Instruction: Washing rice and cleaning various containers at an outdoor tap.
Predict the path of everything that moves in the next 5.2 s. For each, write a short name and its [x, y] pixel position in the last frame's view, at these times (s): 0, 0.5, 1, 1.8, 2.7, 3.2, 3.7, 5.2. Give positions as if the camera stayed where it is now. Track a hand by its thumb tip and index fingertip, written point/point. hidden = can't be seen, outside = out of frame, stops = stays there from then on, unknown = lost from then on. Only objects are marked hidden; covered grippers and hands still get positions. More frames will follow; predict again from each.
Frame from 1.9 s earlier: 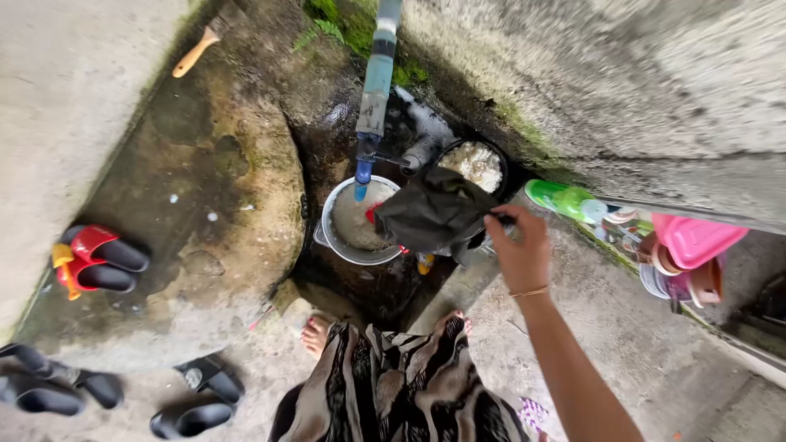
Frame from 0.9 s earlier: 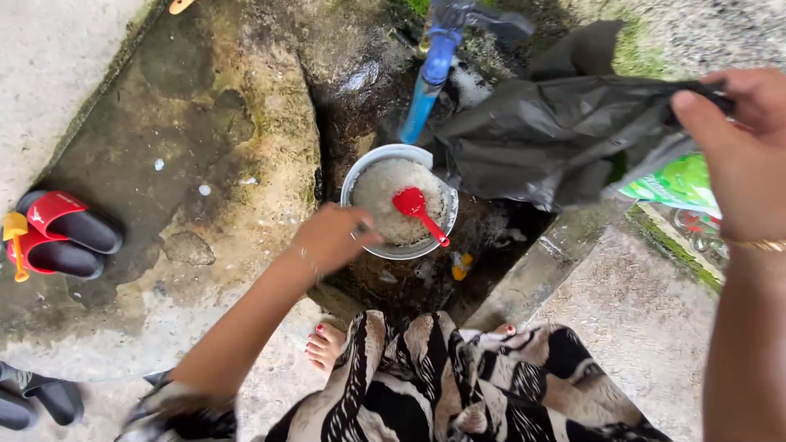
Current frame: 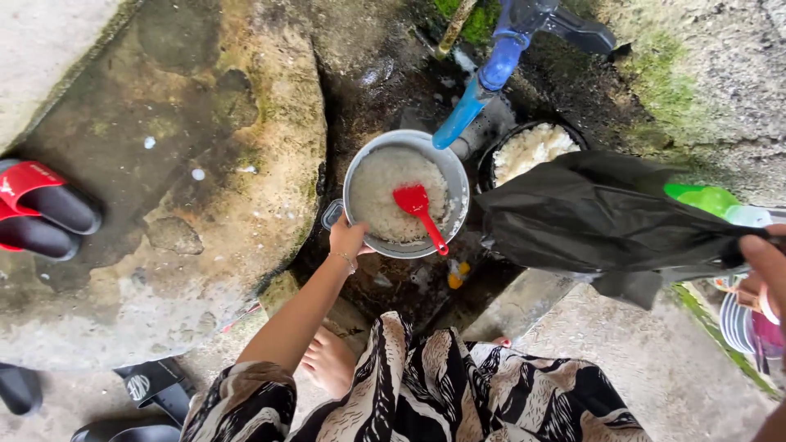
black plastic bag: [596, 221] [554, 212] [406, 210] [424, 206] [421, 204] [417, 212] [419, 203] [393, 158]
metal rice pot: [405, 194] [309, 101] [258, 102] stops
round black strainer: [536, 155] [536, 155] [536, 155] [536, 155] [536, 155] [534, 155] [507, 160] [438, 200]
left hand: [365, 226]/[357, 207] [292, 171]/[289, 164] [259, 163]/[262, 165] [382, 216]/[400, 202] [378, 216]/[378, 185] [387, 230]/[384, 197] [382, 207]/[383, 177] [404, 236]/[412, 219]
right hand: [740, 242]/[752, 239] [694, 229]/[701, 214] [475, 203]/[480, 200] [462, 225]/[459, 214] [502, 201]/[500, 199] [504, 202]/[503, 193] [488, 215]/[486, 202] [435, 224]/[435, 216]

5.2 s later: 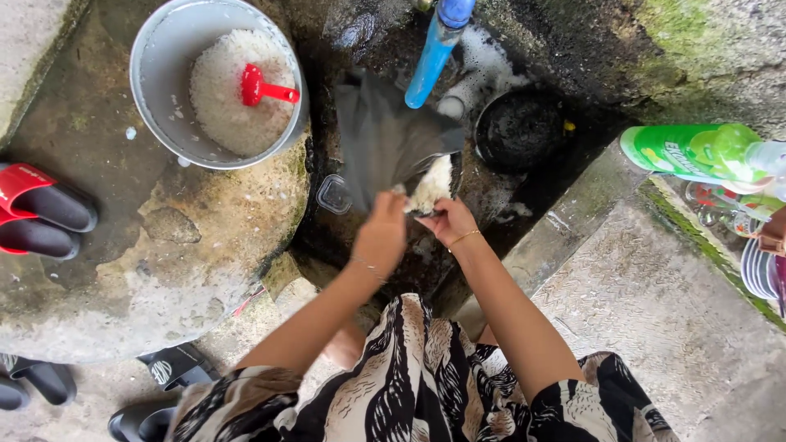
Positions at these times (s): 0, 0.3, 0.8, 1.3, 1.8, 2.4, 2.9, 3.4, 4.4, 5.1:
black plastic bag: [383, 138] [453, 120] [466, 148] [402, 146] [397, 155] [387, 142] [381, 152] [395, 149] [407, 257] [397, 264]
round black strainer: [430, 182] [485, 137] [448, 161] [421, 146] [390, 168] [368, 161] [377, 128] [469, 125] [418, 155] [407, 166]
left hand: [401, 220]/[408, 202] [460, 184]/[456, 159] [428, 205]/[419, 193] [424, 203]/[429, 180] [393, 192]/[389, 189] [390, 194]/[384, 192] [407, 195]/[402, 192] [399, 191]/[380, 180] [385, 287]/[387, 278] [228, 151]/[214, 140]
right hand: [436, 204]/[437, 195] [490, 162]/[494, 132] [484, 175]/[472, 133] [464, 172]/[446, 127] [409, 213]/[438, 161] [403, 209]/[442, 154] [425, 185]/[474, 136] [557, 121]/[542, 122] [439, 183]/[444, 189] [477, 176]/[505, 166]

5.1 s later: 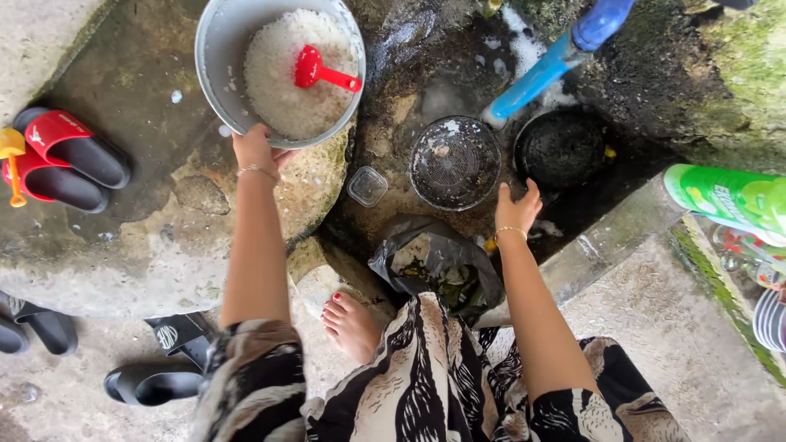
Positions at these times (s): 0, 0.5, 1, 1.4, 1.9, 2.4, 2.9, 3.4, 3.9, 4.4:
metal rice pot: [280, 64] [355, 78] [388, 115] [378, 110] [396, 101] [423, 102] [427, 103] [452, 92] [449, 97] [467, 82]
red rice paddle: [322, 71] [379, 107] [423, 131] [417, 129] [444, 91] [446, 116] [448, 144] [457, 114] [446, 149] hidden
left hand: [264, 129]/[249, 115] [292, 118]/[261, 53] [349, 110]/[369, 46] [358, 112]/[377, 58] [388, 111]/[414, 57] [405, 131]/[433, 97] [412, 126]/[441, 93] [417, 125]/[456, 89] [425, 130]/[461, 101] [430, 123]/[467, 95]
right hand: [503, 186]/[532, 180] [406, 136]/[419, 108] [432, 153]/[433, 129] [455, 151]/[438, 131] [462, 121]/[442, 87] [459, 138]/[449, 115] [477, 180]/[460, 148] [461, 127]/[451, 104] [479, 182]/[457, 152] [461, 124]/[457, 114]

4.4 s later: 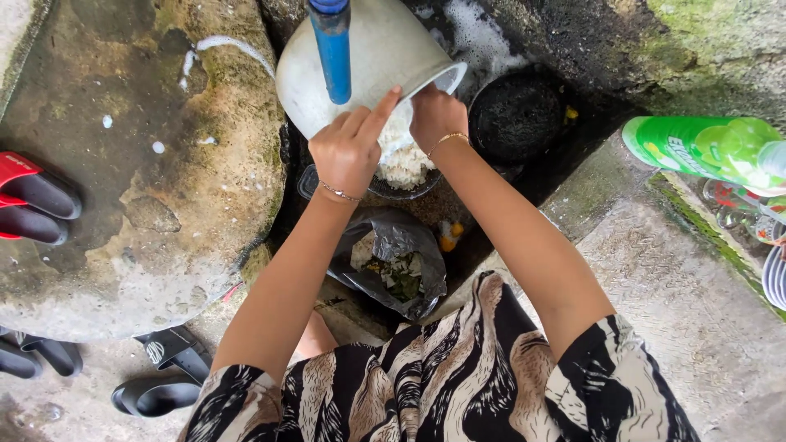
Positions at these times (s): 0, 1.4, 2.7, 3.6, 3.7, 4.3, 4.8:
metal rice pot: [368, 71] [377, 74] [356, 68] [352, 64] [346, 73] [337, 70] [346, 99]
red rice paddle: hidden [411, 120] [395, 91] [378, 106] [403, 144] [404, 124] [371, 123]
left hand: [366, 116]/[391, 83] [377, 113]/[406, 96] [348, 99]/[378, 82] [340, 105]/[375, 71] [339, 106]/[371, 74] [335, 91]/[366, 66] [269, 97]/[266, 45]
right hand: [423, 110]/[418, 100] [414, 140]/[403, 120] [406, 120]/[379, 87] [403, 136]/[386, 110] [434, 174]/[413, 146] [435, 159]/[419, 136] [404, 144]/[399, 118]

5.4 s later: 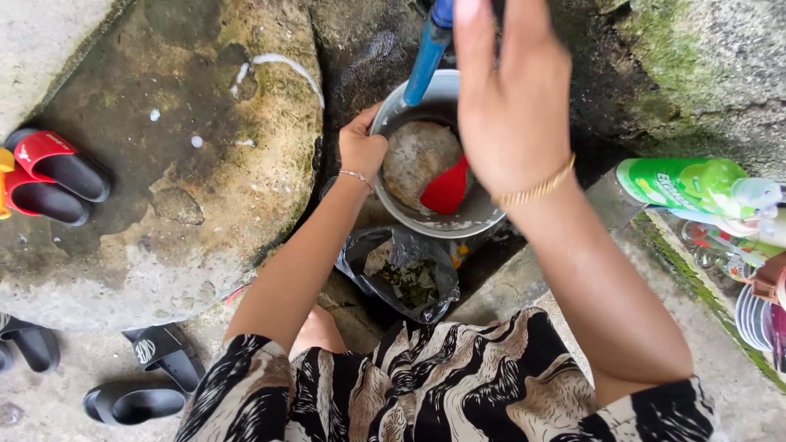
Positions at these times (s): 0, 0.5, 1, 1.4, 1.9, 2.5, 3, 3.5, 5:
metal rice pot: [442, 153] [451, 149] [484, 89] [413, 150] [395, 156] [395, 108] [397, 112] [406, 140] [383, 119]
red rice paddle: [447, 188] [447, 188] [447, 188] [447, 188] [447, 188] [447, 188] [447, 188] [386, 160] [465, 127]
dark tap lever: [497, 15] [488, 8] [488, 8] [488, 9] [487, 10] [486, 11] outside outside outside
left hand: [383, 143]/[389, 103] [381, 145]/[376, 123] [409, 82]/[398, 56] [343, 135]/[346, 106] [357, 130]/[358, 95] [379, 120]/[401, 68] [361, 114]/[376, 68] [364, 141]/[381, 101] [325, 127]/[319, 78]
right hand: [473, 11]/outside [398, 72]/[387, 97] [433, 81]/[430, 80] [471, 95]/[464, 90] [374, 84]/[370, 99] [476, 13]/outside [481, 57]/[478, 63] [371, 126]/[375, 127] [450, 139]/[446, 149]

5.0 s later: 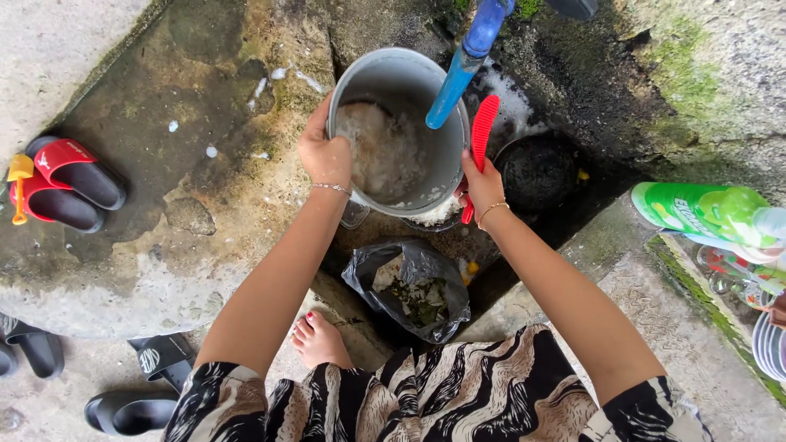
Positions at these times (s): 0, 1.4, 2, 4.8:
metal rice pot: [398, 131] [410, 139] [420, 133] [429, 116]
red rice paddle: [480, 141] [493, 118] [492, 149] hidden
left hand: [340, 138]/[336, 90] [348, 156]/[336, 116] [356, 133]/[362, 86] [383, 164]/[353, 113]
right hand: [464, 152]/[460, 162] [477, 139]/[479, 145] [474, 162]/[472, 170] [459, 175]/[462, 160]

